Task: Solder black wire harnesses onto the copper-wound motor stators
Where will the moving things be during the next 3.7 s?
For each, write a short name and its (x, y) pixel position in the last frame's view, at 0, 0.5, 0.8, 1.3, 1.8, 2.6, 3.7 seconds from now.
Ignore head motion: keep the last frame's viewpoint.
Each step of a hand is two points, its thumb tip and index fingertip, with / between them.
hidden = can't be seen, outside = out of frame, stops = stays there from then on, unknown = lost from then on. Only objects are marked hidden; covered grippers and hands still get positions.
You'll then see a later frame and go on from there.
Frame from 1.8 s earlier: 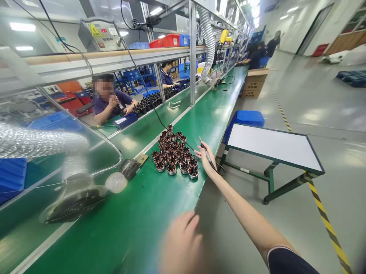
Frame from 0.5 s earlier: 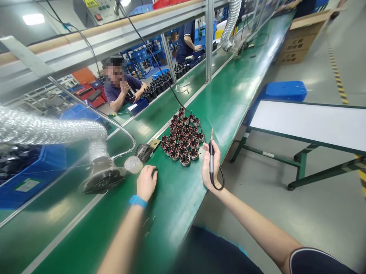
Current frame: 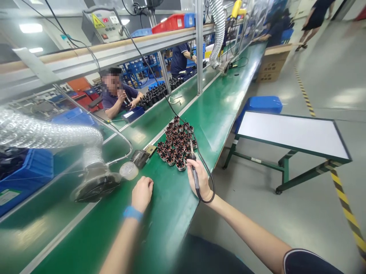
gray soldering iron: (194, 171) (227, 153) (241, 147) (240, 153) (215, 164) (178, 182) (137, 202)
copper-wound motor stator: hidden hidden (166, 174) (166, 174) (166, 174) (166, 174) (70, 245)
left hand: (151, 182)/(151, 186) (218, 172)/(217, 159) (216, 151)/(206, 141) (205, 159)/(196, 147) (186, 182)/(183, 185) (148, 192)/(149, 177) (113, 221)/(116, 217)
right hand: (189, 167)/(187, 161) (221, 144)/(223, 137) (232, 140)/(235, 132) (230, 147)/(233, 139) (206, 160)/(206, 153) (172, 191)/(167, 176) (131, 215)/(123, 198)

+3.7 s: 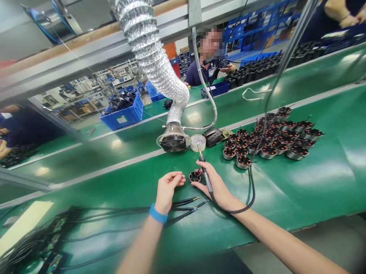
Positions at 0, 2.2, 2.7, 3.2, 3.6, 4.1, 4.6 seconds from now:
copper-wound motor stator: (195, 177) hidden hidden (174, 194) (197, 180) (214, 169) (214, 171)

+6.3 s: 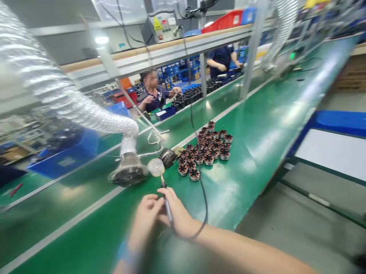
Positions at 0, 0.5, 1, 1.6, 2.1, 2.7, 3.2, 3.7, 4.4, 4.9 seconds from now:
gray soldering iron: (166, 202) (168, 200) (169, 200) (167, 203) (165, 204) (165, 204) (157, 207) (151, 211) stops
copper-wound motor stator: (158, 209) (158, 209) (158, 209) (157, 210) (155, 211) (155, 210) (148, 214) (142, 221) stops
thin silver solder wire: hidden hidden hidden outside outside (51, 199) (47, 218) (28, 200) stops
left hand: (165, 198)/(164, 209) (163, 198)/(164, 208) (127, 176)/(131, 180) outside outside (156, 239)/(157, 239) (139, 222)/(141, 218) (137, 222)/(141, 220) (134, 222)/(137, 224) (136, 223)/(140, 222)
right hand: (159, 217)/(158, 193) (158, 213)/(159, 191) (157, 210)/(160, 190) (154, 215)/(158, 192) (154, 216)/(155, 194) (155, 216)/(154, 195) (149, 220)/(144, 199) (138, 215)/(136, 204) (139, 218)/(138, 208) (137, 217)/(139, 206)

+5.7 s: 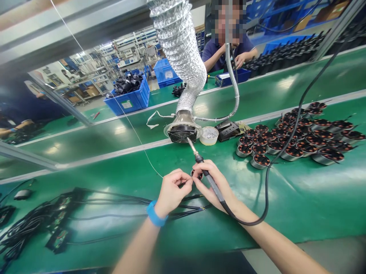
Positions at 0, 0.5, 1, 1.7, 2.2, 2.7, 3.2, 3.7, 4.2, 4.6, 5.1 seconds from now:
gray soldering iron: (209, 177) (211, 185) (208, 185) (214, 178) (235, 182) (234, 181) (236, 175) (236, 176) (239, 176) (229, 173) (212, 175)
thin silver solder wire: (125, 115) (125, 118) (125, 119) (128, 120) stops
left hand: (192, 182)/(192, 185) (192, 191)/(192, 189) (193, 187)/(192, 188) (190, 178)/(189, 181) stops
right hand: (197, 178)/(194, 171) (192, 186)/(193, 176) (195, 182)/(192, 177) (203, 172)/(199, 164) (219, 171)/(209, 177) (216, 171)/(207, 176) (220, 165)/(210, 173) (220, 166)/(211, 173) (224, 164)/(214, 168) (214, 163)/(210, 157) (203, 179)/(201, 157)

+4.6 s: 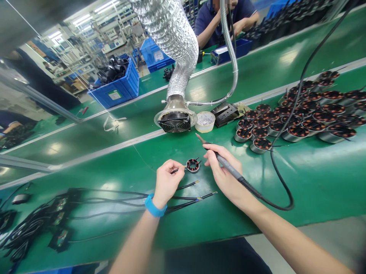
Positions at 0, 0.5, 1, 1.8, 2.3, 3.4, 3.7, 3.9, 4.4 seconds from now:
gray soldering iron: (225, 163) (207, 165) (199, 167) (204, 173) (209, 169) (243, 172) (239, 174) (236, 173) (237, 171)
copper-wound motor stator: (193, 165) (192, 165) (188, 168) (188, 173) stops
right hand: (209, 153)/(204, 147) (199, 170)/(195, 147) (193, 172)/(187, 152) (196, 167)/(187, 157) (198, 167)/(191, 154) (219, 162)/(211, 167) (217, 166)/(209, 171) stops

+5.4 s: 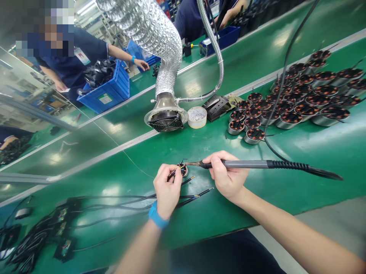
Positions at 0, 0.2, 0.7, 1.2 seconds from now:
gray soldering iron: (234, 164) (234, 164) (201, 169) (191, 169)
thin silver solder wire: (101, 128) (101, 128) (96, 125) (96, 120)
right hand: (212, 156)/(205, 163) (211, 157)/(204, 163) (191, 163)/(180, 155) (186, 168)/(173, 160)

